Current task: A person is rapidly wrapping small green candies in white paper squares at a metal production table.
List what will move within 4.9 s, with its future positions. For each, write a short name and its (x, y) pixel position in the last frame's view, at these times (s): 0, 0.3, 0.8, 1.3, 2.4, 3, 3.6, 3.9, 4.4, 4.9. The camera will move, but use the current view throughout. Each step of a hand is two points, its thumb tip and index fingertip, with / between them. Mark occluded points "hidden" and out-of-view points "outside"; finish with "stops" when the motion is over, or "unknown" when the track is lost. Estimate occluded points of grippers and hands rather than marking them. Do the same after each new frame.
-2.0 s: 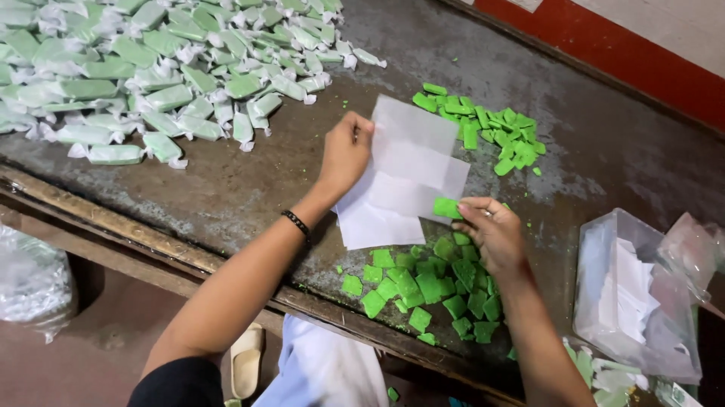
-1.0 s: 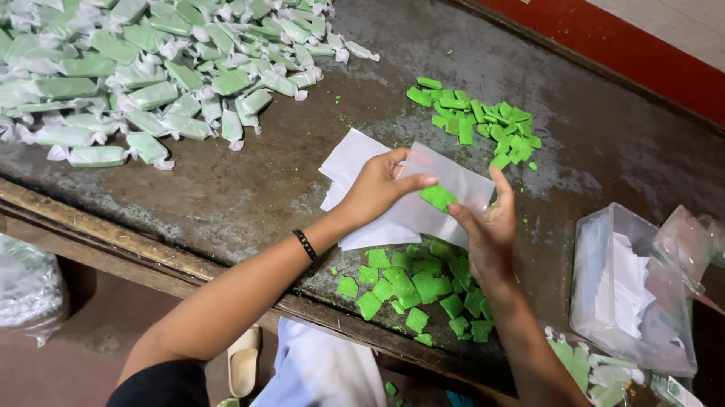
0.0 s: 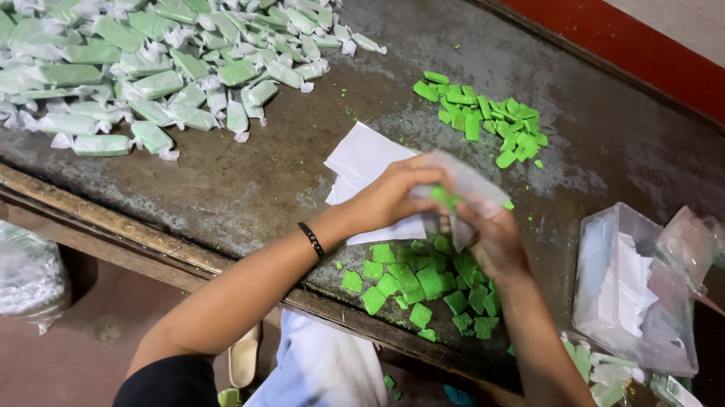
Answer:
white paper square: (462, 192) (450, 185) (457, 201) (458, 203) hidden hidden hidden hidden hidden hidden
green candy piece: (507, 205) hidden hidden hidden (496, 208) (465, 183) (447, 188) (443, 185) (452, 189) (453, 191)
white paper square: hidden hidden hidden hidden (397, 165) (430, 175) (438, 179) (442, 181) (460, 188) (457, 190)
left hand: (441, 206)/(455, 191) (441, 180)/(429, 174) (453, 206)/(445, 176) (448, 213)/(450, 205) (400, 174)/(383, 156) (425, 166)/(437, 163) (439, 175)/(438, 166) (434, 168)/(432, 160) (444, 184)/(444, 175) (452, 194)/(451, 175)
right hand: (459, 205)/(458, 196) (479, 201)/(482, 167) (456, 210)/(472, 185) (468, 208)/(476, 203) (497, 206)/(508, 184) (478, 186)/(480, 190) (456, 205)/(465, 174) (463, 198)/(458, 193) (514, 181)/(506, 177) (466, 197)/(469, 194)

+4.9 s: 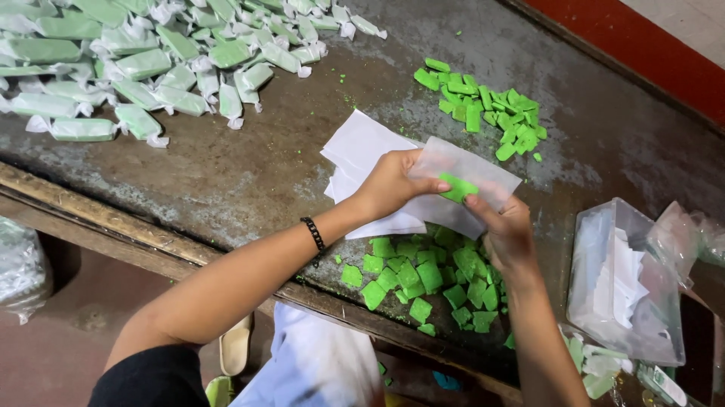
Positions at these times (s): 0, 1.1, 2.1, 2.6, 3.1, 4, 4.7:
green candy piece: (457, 188) (452, 204) (453, 198) (456, 195) (457, 216) hidden hidden
white paper square: (460, 187) (461, 190) (460, 200) (454, 195) (457, 216) hidden hidden
white paper square: hidden hidden hidden hidden hidden (366, 129) (582, 171)
left hand: (455, 191)/(454, 170) (456, 198)/(447, 132) (449, 210)/(450, 197) (442, 206)/(456, 182) (446, 229)/(432, 221) (344, 117)/(335, 113) (490, 103)/(489, 104)
right hand: (468, 193)/(471, 190) (463, 203)/(500, 153) (462, 212)/(466, 195) (470, 198)/(471, 189) (464, 202)/(475, 199) (483, 183)/(476, 176) (598, 174)/(595, 179)

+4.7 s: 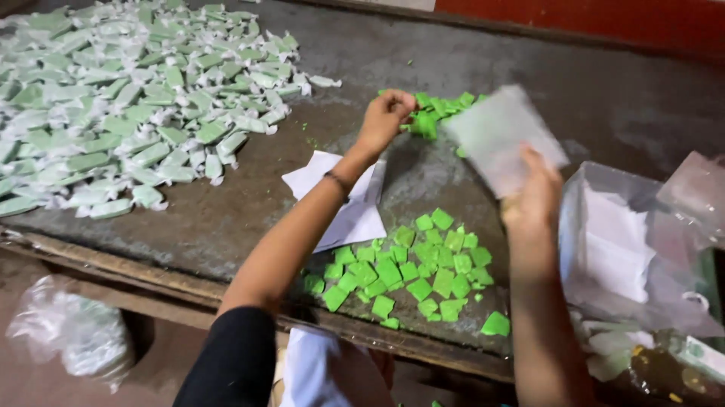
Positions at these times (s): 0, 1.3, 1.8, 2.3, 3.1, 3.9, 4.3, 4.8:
green candy piece: (424, 122) (426, 179) (427, 180) (424, 181) (418, 162) (433, 176) (445, 174) (452, 196)
white paper square: (504, 140) (404, 179) (404, 177) (406, 175) (402, 154) (411, 172) (424, 171) (431, 193)
left hand: (414, 108)/(416, 108) (392, 170)/(385, 135) (395, 174)/(391, 136) (392, 172)/(392, 138) (391, 162)/(386, 158) (397, 180)/(396, 170) (394, 177)/(399, 167) (414, 212)/(409, 198)
right hand: (515, 138)/(523, 144) (412, 181)/(420, 167) (415, 179)/(418, 172) (416, 176)/(420, 170) (446, 165)/(445, 144) (431, 180)/(432, 168) (460, 166)/(455, 161) (455, 168)/(455, 171)

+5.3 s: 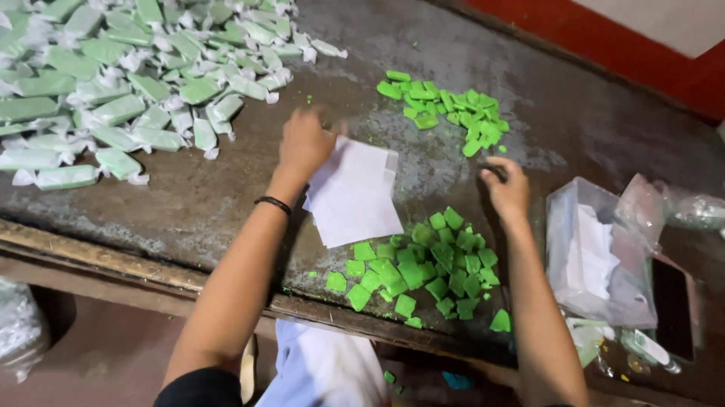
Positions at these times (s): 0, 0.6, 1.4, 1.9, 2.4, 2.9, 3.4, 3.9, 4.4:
green candy piece: hidden (485, 168) (476, 182) (473, 182) (464, 185) (435, 198) (438, 191) (459, 184) (439, 186)
white paper square: hidden hidden (370, 168) (372, 151) (386, 150) (437, 190) (440, 192) (460, 181) (439, 179)
left hand: (340, 137)/(321, 115) (333, 136)/(332, 135) (347, 161)/(346, 160) (352, 133)/(357, 120) (374, 127)/(367, 135) (439, 190)/(435, 167) (436, 187)/(431, 157) (407, 179)/(416, 123) (443, 186)/(432, 160)
right hand: (481, 171)/(487, 157) (485, 174)/(486, 165) (478, 185)/(485, 180) (475, 188)/(482, 183) (474, 191)/(476, 186) (449, 196)/(448, 187) (454, 196)/(461, 171) (467, 187)/(464, 188) (462, 198)/(466, 169)

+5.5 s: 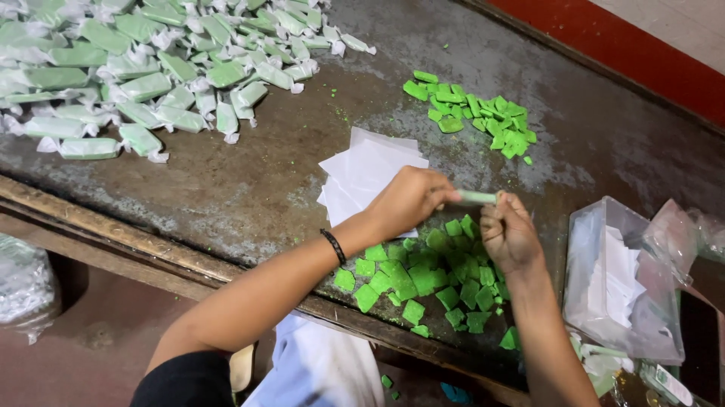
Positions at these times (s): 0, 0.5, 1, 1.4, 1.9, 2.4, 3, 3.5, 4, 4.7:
green candy piece: (476, 197) (474, 141) hidden hidden hidden hidden hidden hidden hidden hidden
white paper square: (476, 197) (474, 141) hidden hidden hidden hidden hidden hidden hidden hidden
green candy piece: (450, 124) (450, 124) (450, 124) (450, 124) (450, 124) (512, 157) (473, 204) (459, 201) (458, 206) (471, 204)
white paper square: hidden hidden (393, 140) (474, 198) (575, 172) (540, 192) (465, 202) (457, 202) (459, 207) (468, 202)
left hand: (460, 199)/(455, 202) (442, 161)/(451, 156) (373, 132)/(369, 129) (468, 197)/(483, 152) (434, 128)/(438, 113) (488, 151)/(488, 148) (461, 213)/(447, 161) (454, 203)/(446, 189) (456, 210)/(446, 199) (415, 176)/(416, 157)
right hand: (498, 198)/(500, 203) (498, 190)/(495, 194) (500, 195)/(499, 185) (485, 196)/(485, 189) (593, 195)/(589, 195) (552, 182)/(539, 177) (471, 207)/(469, 195) (468, 211)/(468, 205) (459, 213)/(467, 201) (474, 208)/(482, 200)

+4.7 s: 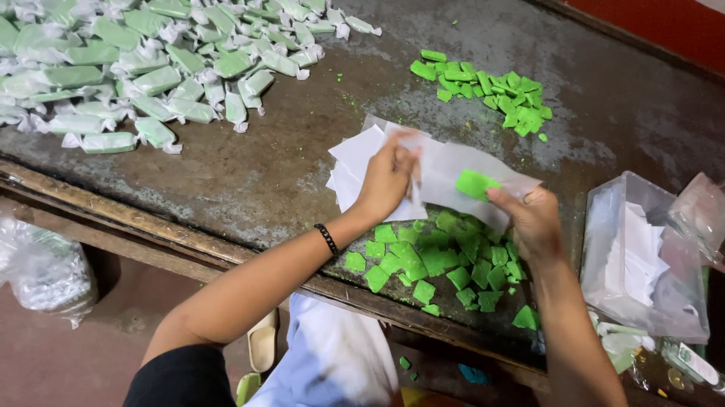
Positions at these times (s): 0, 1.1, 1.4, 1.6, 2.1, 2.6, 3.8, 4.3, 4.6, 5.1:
green candy piece: (478, 185) (456, 198) (459, 199) (458, 190) (462, 194) (466, 195) hidden hidden hidden hidden
white paper square: (476, 184) (462, 191) (461, 198) (461, 191) (462, 194) (466, 195) hidden hidden hidden hidden
white paper square: hidden (412, 151) (412, 151) (412, 151) (412, 151) (412, 151) (435, 152) (446, 187) (438, 189) (459, 184)
left hand: (419, 159)/(420, 140) (457, 197)/(455, 170) (452, 210)/(457, 196) (450, 199)/(452, 186) (445, 205)/(456, 179) (450, 183)/(448, 210) (395, 149)/(395, 151) (402, 154)/(401, 155) (427, 174)/(417, 151) (435, 195)/(431, 164)
right hand: (481, 190)/(490, 182) (467, 201)/(475, 179) (474, 195)/(474, 192) (477, 195)/(477, 185) (489, 187)/(482, 181) (495, 188)/(499, 189) (479, 183)/(480, 170) (455, 189)/(460, 188) (454, 198)/(472, 172) (463, 201)/(474, 180)

